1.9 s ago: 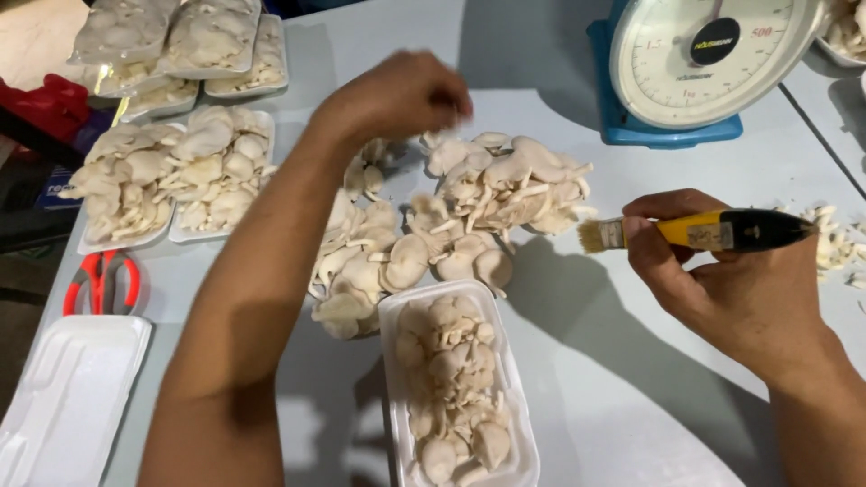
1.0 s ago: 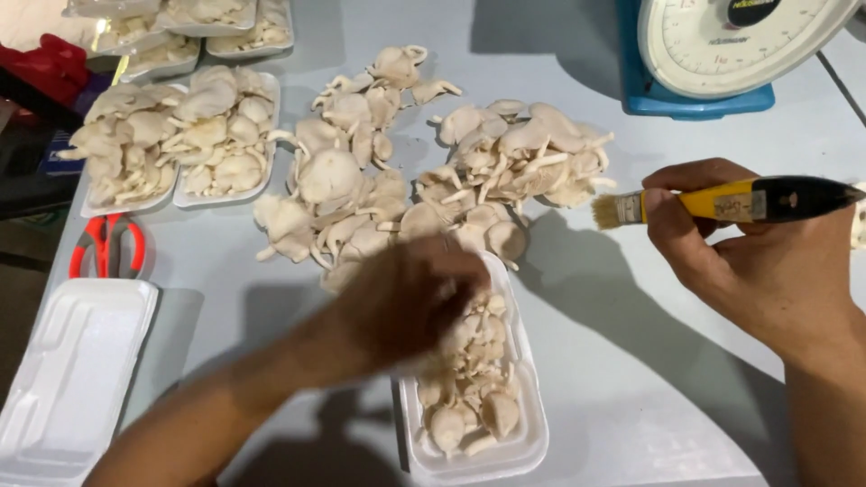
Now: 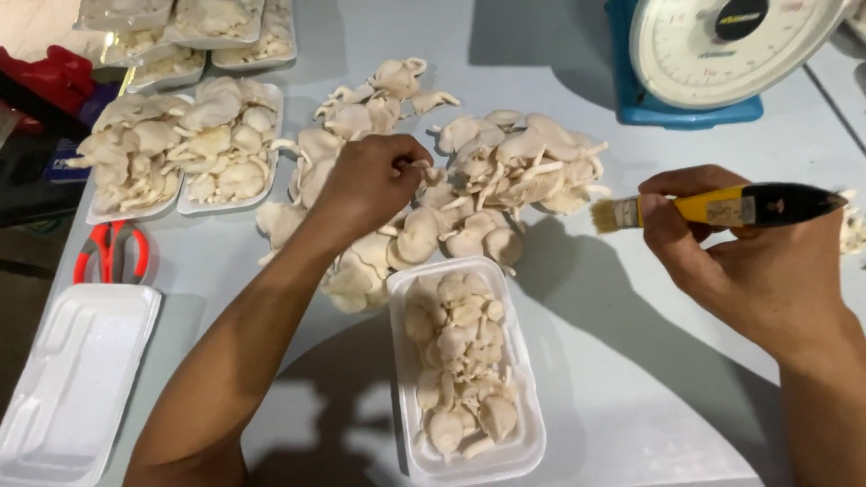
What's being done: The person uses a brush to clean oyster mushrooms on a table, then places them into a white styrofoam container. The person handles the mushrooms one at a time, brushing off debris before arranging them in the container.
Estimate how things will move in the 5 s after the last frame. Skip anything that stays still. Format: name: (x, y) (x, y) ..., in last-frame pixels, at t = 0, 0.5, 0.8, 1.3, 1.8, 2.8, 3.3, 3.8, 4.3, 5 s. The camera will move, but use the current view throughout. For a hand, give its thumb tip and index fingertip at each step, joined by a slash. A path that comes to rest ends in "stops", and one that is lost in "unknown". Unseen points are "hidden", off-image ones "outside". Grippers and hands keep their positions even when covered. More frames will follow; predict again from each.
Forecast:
yellow and black paintbrush: (714, 208) (704, 212) (690, 210) (690, 206) (705, 200) (680, 211) stops
long-stemmed oyster mushroom: hidden hidden hidden hidden hidden (422, 75) (452, 119) (479, 139) (479, 139) hidden
left hand: (418, 165)/(433, 168) (452, 318)/(498, 304) (455, 415)/(504, 406) (460, 398)/(484, 413) (430, 274)/(464, 266) (406, 44)/(435, 33) (436, 105)/(450, 99) (475, 188)/(480, 185) (441, 190)/(440, 211) (472, 391)/(476, 397)
right hand: (650, 202)/(648, 199) (646, 198)/(645, 196) (635, 197)/(644, 194) (640, 194)/(640, 199) (649, 189)/(638, 199) (630, 210)/(629, 203) (635, 201)/(632, 199) (636, 206)/(632, 209) (637, 207)/(631, 206) (629, 198)/(627, 201)

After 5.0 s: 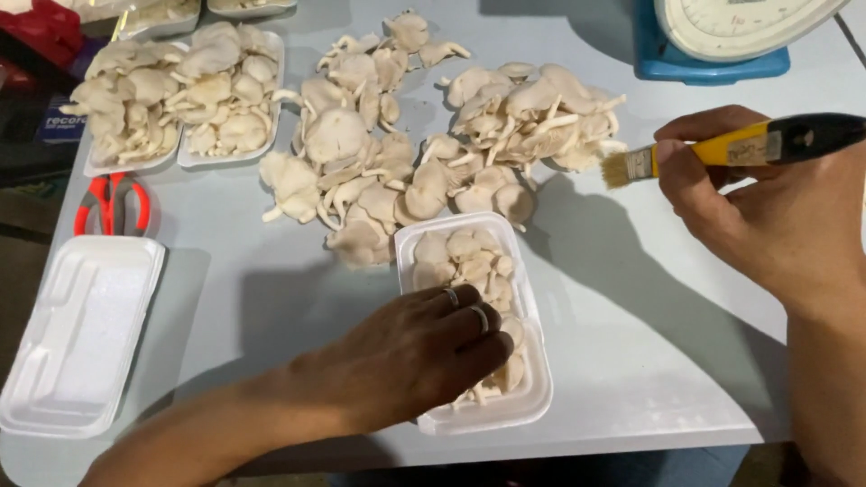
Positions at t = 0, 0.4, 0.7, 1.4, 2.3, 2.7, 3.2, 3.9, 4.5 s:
yellow and black paintbrush: (731, 149) (741, 155) (728, 177) (705, 182) (701, 181) (713, 179) (705, 185) stops
left hand: (494, 343)/(498, 349) (472, 334)/(470, 345) (491, 322)/(527, 308) (475, 308)/(501, 314) (488, 311)/(506, 304) (521, 307)/(499, 319) (532, 298)/(527, 301) (483, 324)/(491, 321) (529, 331)/(515, 344)
right hand: (669, 142)/(664, 147) (676, 142)/(671, 154) (667, 172)/(650, 166) (652, 172)/(637, 173) stops

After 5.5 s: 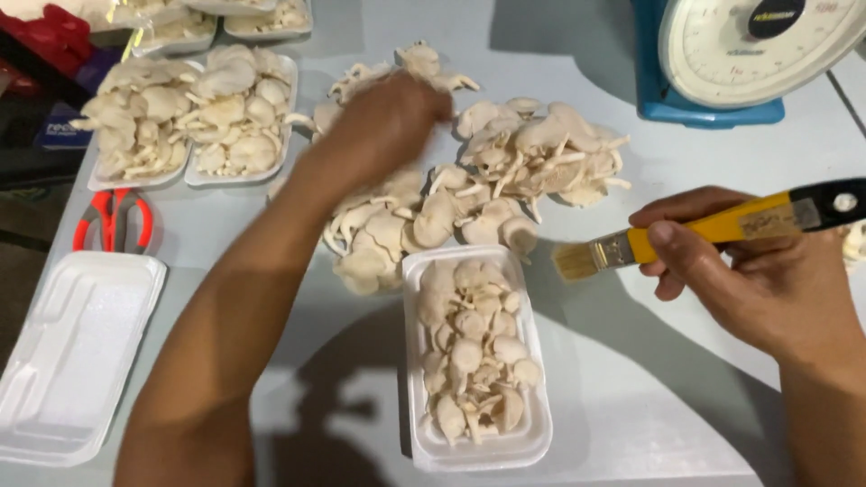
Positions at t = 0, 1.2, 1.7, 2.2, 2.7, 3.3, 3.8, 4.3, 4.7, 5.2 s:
yellow and black paintbrush: (710, 230) (713, 233) (716, 234) (738, 232) (729, 232) (733, 232) (810, 209) outside outside outside
small oyster mushroom piece: hidden hidden hidden hidden hidden (433, 117) (486, 108) (634, 183) (636, 193) (637, 204)
left hand: (419, 122)/(444, 127) (482, 280)/(482, 301) (405, 94)/(414, 118) (378, 90)/(410, 73) (416, 91)/(443, 77) (404, 116)/(437, 111) (470, 118)/(499, 106) (641, 198)/(629, 179) (643, 213)/(644, 189) (632, 218)/(644, 191)
right hand: (652, 225)/(637, 220) (650, 225)/(639, 237) (651, 230)/(643, 253) (660, 228)/(645, 237) (659, 230)/(649, 250) (658, 229)/(644, 238) (761, 186)/(732, 174) (826, 146)/(800, 154) outside/(832, 146) (833, 141)/(812, 151)

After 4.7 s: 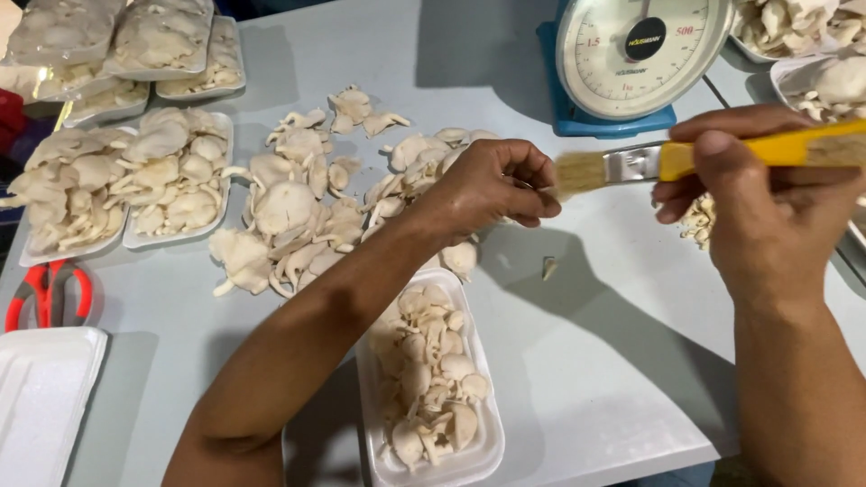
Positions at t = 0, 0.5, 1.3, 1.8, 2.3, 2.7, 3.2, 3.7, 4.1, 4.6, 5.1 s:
yellow and black paintbrush: (731, 156) (723, 154) (591, 169) (664, 141) (594, 203) (545, 232) (557, 222) (578, 210) (576, 213) (578, 215) (585, 216)
round-capped oyster mushroom: hidden hidden hidden hidden hidden hidden hidden (326, 175) (326, 175) (326, 175) (354, 172)
small oyster mushroom piece: (547, 193) (553, 203) (461, 288) (392, 352) (380, 350) (382, 345) hidden hidden hidden hidden hidden
thin-stemmed oyster mushroom: hidden hidden hidden hidden hidden hidden hidden (378, 237) (379, 316) (368, 308) (381, 331)
left hand: (556, 210)/(553, 189) (552, 216)/(557, 191) (532, 270)/(553, 278) (401, 351)/(406, 354) (390, 357)/(388, 355) (392, 350)/(386, 342) (348, 173)/(330, 156) (369, 242)/(388, 223) (368, 312)/(375, 307) (394, 326)/(390, 306) (322, 159)/(371, 144)
right hand: (704, 128)/(680, 135) (680, 131)/(671, 141) (554, 177)/(548, 178) (645, 152)/(640, 161) (571, 203)/(562, 203) (512, 237)/(503, 245) (528, 224)/(516, 233) (546, 209)/(533, 213) (545, 212)/(532, 216) (544, 215)/(530, 222) (551, 215)/(535, 221)

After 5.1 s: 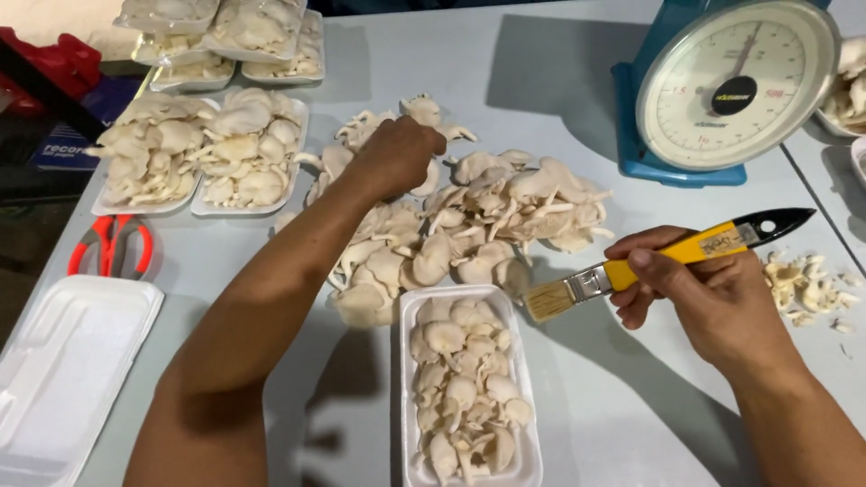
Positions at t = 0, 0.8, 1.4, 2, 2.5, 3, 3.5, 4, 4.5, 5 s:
yellow and black paintbrush: (670, 257) (722, 272) (812, 250) (788, 248) (803, 241) (783, 236) (762, 239) (669, 287) (678, 279) (687, 269)
round-capped oyster mushroom: (425, 176) (551, 220) (623, 236) (623, 242) (630, 251) (622, 248) (629, 250) (616, 234) (607, 236) (505, 261)
left hand: (396, 158)/(443, 151) (563, 204)/(558, 210) (623, 212)/(615, 221) (629, 226)/(621, 235) (629, 227)/(617, 235) (623, 227)/(617, 239) (626, 228)/(616, 237) (605, 217)/(597, 228) (605, 220)/(597, 225) (489, 234)/(510, 219)
right hand: (634, 250)/(612, 253) (678, 251)/(660, 231) (775, 239)/(739, 239) (729, 222)/(712, 234) (758, 253)/(731, 267) (725, 213)/(708, 225) (730, 261)/(704, 284) (630, 294)/(643, 318) (643, 292)/(625, 281) (650, 279)/(658, 305)

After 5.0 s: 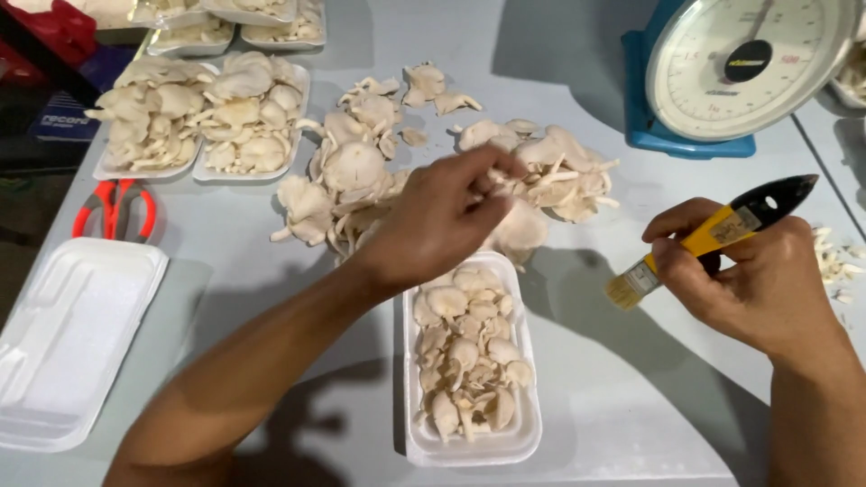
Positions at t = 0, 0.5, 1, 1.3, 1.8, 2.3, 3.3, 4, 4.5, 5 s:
yellow and black paintbrush: (704, 237) (694, 238) (687, 256) (676, 265) (682, 267) (667, 265) (665, 268) (662, 272) stops
round-capped oyster mushroom: (518, 225) (491, 290) (488, 292) (486, 293) (484, 295) (484, 295) (484, 295) (484, 295) hidden hidden
left hand: (502, 197)/(524, 182) (479, 285)/(481, 278) (507, 339)/(507, 310) (507, 357)/(509, 311) (419, 163)/(444, 178) (403, 131)/(414, 135) (460, 352)/(473, 329) (383, 135)/(394, 144) (461, 349)/(524, 350) (511, 387)/(499, 358)
right hand: (665, 246)/(671, 274) (651, 248)/(651, 260) (645, 265)/(661, 290) (637, 277)/(645, 287) (641, 277)/(637, 282) (631, 278)/(649, 293) (629, 278)/(640, 287) (630, 285)/(666, 310) (625, 285)/(632, 291) (625, 291)/(663, 316)

